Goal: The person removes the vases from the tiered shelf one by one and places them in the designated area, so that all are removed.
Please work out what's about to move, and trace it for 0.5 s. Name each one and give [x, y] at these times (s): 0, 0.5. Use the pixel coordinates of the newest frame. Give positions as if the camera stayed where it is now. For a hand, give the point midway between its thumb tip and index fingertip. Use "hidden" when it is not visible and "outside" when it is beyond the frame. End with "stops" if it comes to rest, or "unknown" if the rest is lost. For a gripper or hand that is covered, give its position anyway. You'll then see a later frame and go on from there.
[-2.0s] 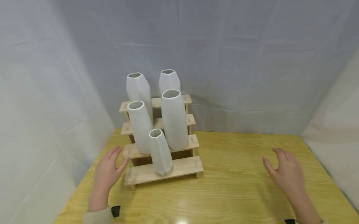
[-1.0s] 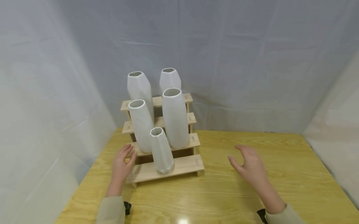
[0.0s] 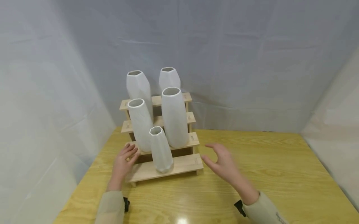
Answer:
right hand: [198, 149] [183, 147]

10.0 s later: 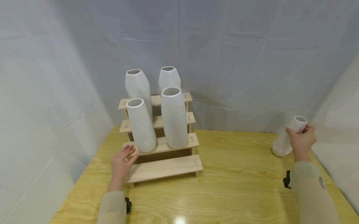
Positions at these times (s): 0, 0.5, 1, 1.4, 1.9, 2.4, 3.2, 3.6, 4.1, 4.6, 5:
right hand: [287, 125] [289, 125] [289, 126] [290, 127] [295, 128] [294, 130] [272, 129] [258, 130] [240, 131] [222, 132] [213, 132]

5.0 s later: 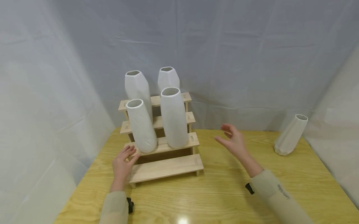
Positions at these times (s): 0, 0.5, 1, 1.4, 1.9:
right hand: [212, 131] [201, 129] [191, 125] [183, 122] [176, 119]

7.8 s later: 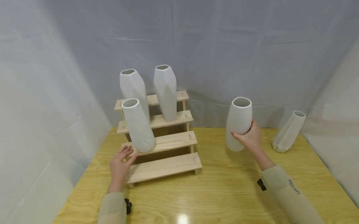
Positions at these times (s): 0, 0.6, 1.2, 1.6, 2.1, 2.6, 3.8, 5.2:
tall smooth white vase: [238, 124] [248, 127] [256, 128] [261, 129] [264, 129] hidden [266, 129] [266, 129]
right hand: [233, 125] [242, 127] [250, 128] [255, 129] [258, 129] unknown

